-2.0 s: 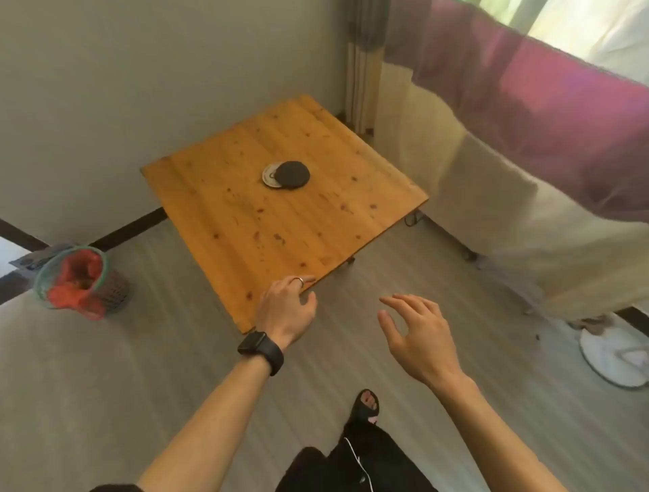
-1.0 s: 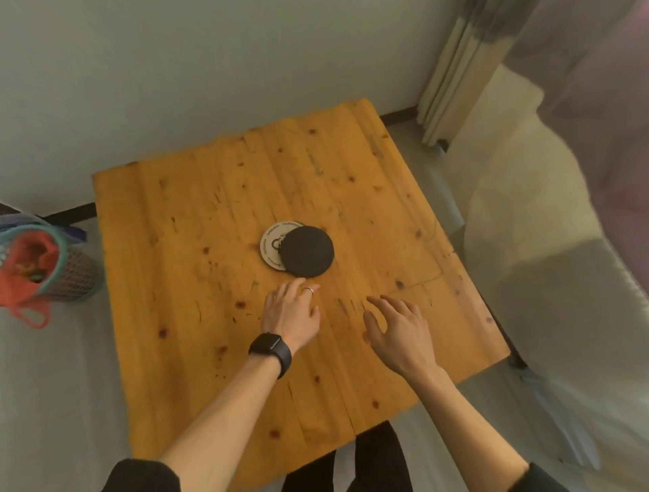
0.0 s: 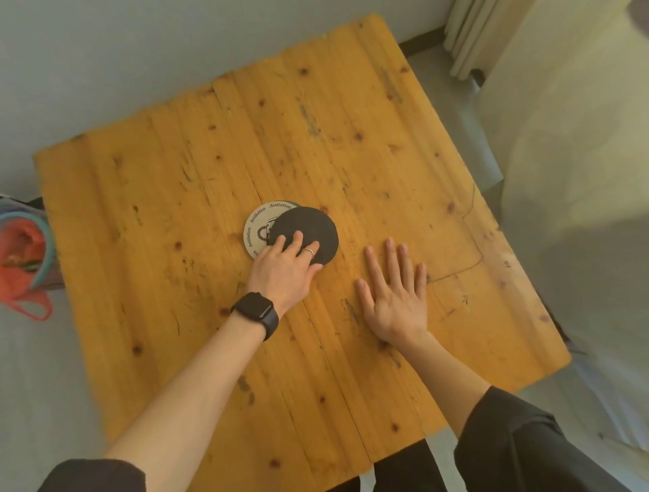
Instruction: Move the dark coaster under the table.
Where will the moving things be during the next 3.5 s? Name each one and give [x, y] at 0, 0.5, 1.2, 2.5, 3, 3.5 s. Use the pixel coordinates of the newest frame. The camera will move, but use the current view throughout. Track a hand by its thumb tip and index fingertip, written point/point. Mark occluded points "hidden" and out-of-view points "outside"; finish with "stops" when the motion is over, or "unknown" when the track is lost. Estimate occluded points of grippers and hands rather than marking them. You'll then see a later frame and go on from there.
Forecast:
brown coaster with steaming cup: [303, 237] [301, 216] [347, 377] [350, 413] stops
left hand: [316, 263]/[311, 240] [280, 211]/[288, 202] [324, 379]/[318, 365] [320, 422]/[312, 426] [320, 422]/[314, 426] [320, 424]/[313, 405]
right hand: [361, 279]/[374, 247] [360, 280]/[373, 246] [369, 368]/[372, 355] [377, 390]/[383, 389] [377, 389]/[383, 390] [375, 396]/[378, 381]

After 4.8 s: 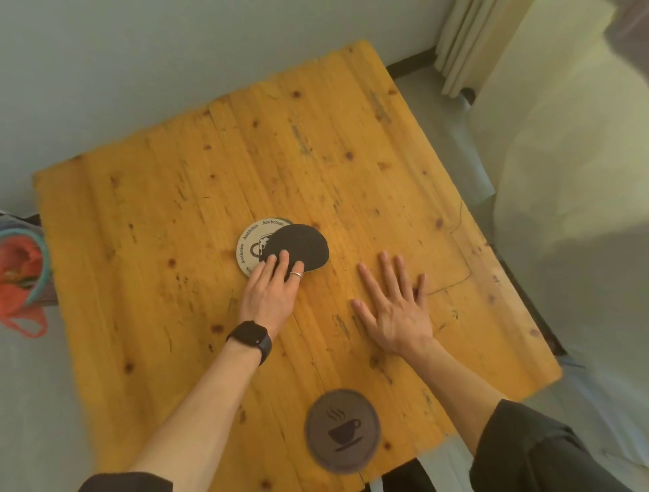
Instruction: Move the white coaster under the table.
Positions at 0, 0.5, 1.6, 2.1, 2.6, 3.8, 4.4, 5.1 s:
white teapot coaster with black back: [296, 251] [333, 261] outside outside [610, 197] [420, 178] [419, 183] [419, 184]
left hand: [286, 281]/[291, 264] [295, 263]/[299, 250] outside outside [569, 216]/[548, 219] [433, 200]/[430, 210] [433, 209]/[425, 217] [434, 209]/[419, 218]
right hand: [356, 298]/[366, 261] [394, 263]/[393, 272] outside outside [624, 166]/[615, 165] [403, 159]/[394, 161] [406, 163]/[398, 163] [407, 161]/[401, 166]

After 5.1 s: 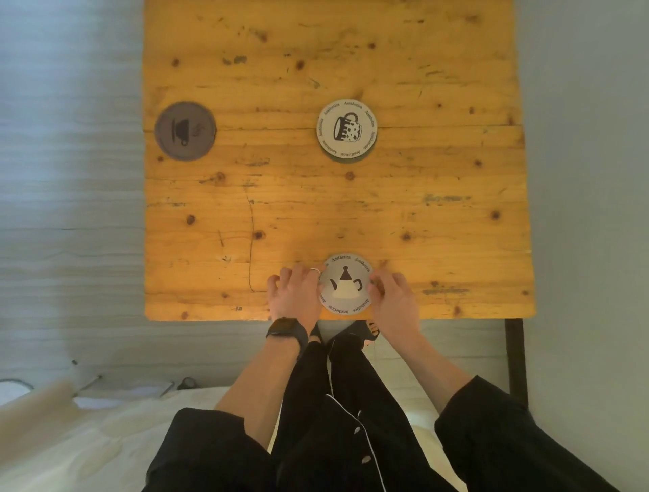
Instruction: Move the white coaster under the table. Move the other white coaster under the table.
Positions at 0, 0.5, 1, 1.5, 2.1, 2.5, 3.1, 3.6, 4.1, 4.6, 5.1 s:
white coaster with spotted mug: [347, 128] [347, 128] [348, 130] [349, 129] [372, 224] [381, 234] [510, 344] [626, 353] outside [586, 174] [490, 143]
left hand: [317, 283]/[317, 271] [343, 195]/[337, 171] [348, 157]/[345, 140] [339, 149]/[348, 143] [375, 240]/[373, 237] [378, 237]/[377, 232] [488, 322]/[491, 305] outside/[626, 306] outside [580, 181]/[556, 181] [491, 158]/[483, 167]
right hand: [373, 284]/[373, 279] [388, 217]/[399, 193] [388, 216]/[405, 188] [388, 213]/[405, 186] [399, 232]/[391, 233] [404, 243]/[398, 244] [525, 378]/[520, 366] outside outside [622, 150]/[607, 141] [502, 113]/[483, 112]

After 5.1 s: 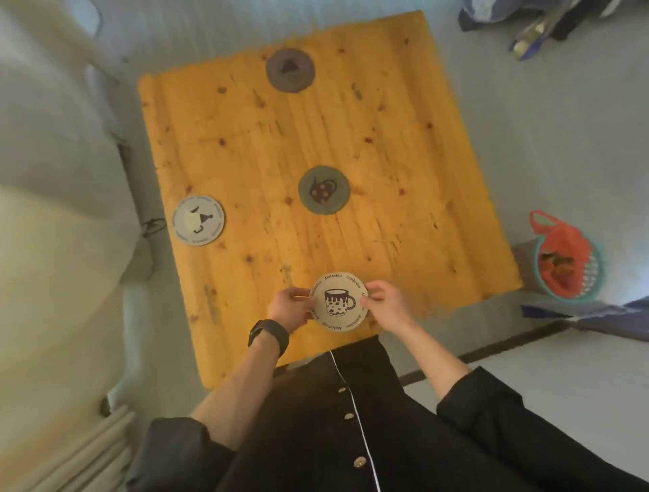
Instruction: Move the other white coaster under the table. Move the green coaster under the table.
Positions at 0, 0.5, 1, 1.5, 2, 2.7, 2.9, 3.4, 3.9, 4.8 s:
white coaster with spotted mug: [339, 301] [359, 299] [362, 301] stops
green coaster with dotted teapot: [324, 190] [324, 190] [324, 190] [324, 190] [324, 190] [325, 191] [324, 190] [394, 257] [472, 313] [638, 224]
left hand: [318, 298]/[312, 297] [340, 301]/[332, 303] [340, 303]/[333, 304] [341, 304]/[334, 304] [338, 300]/[336, 294] [317, 237]/[295, 216] [318, 237]/[295, 216] [339, 253]/[333, 251] [454, 286]/[447, 294] [623, 215]/[608, 219]
right hand: [360, 299]/[363, 288] [377, 291]/[379, 285] [382, 292]/[384, 287] [382, 291]/[386, 286] [380, 291]/[378, 285] [331, 205]/[352, 186] [337, 203]/[347, 190] [409, 266]/[403, 249] [497, 321]/[491, 308] outside

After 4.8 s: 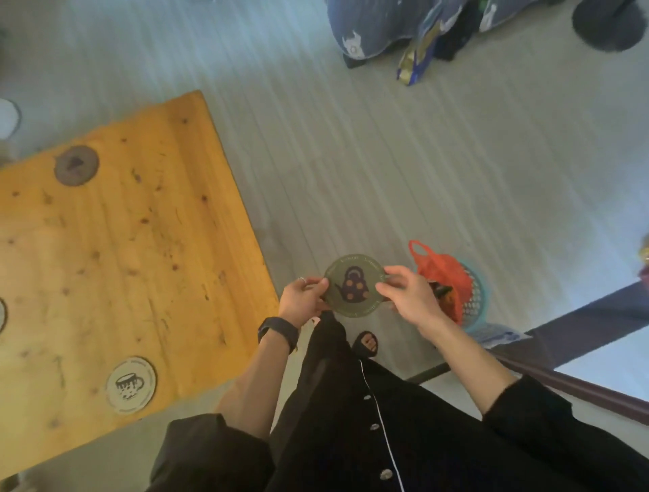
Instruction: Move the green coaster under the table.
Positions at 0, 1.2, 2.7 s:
green coaster with dotted teapot: [355, 285] [204, 181] [207, 212]
left hand: [327, 280]/[326, 283] [208, 203]/[213, 210] [211, 235]/[211, 239]
right hand: [377, 285]/[382, 270] [205, 166]/[199, 165] [203, 199]/[204, 195]

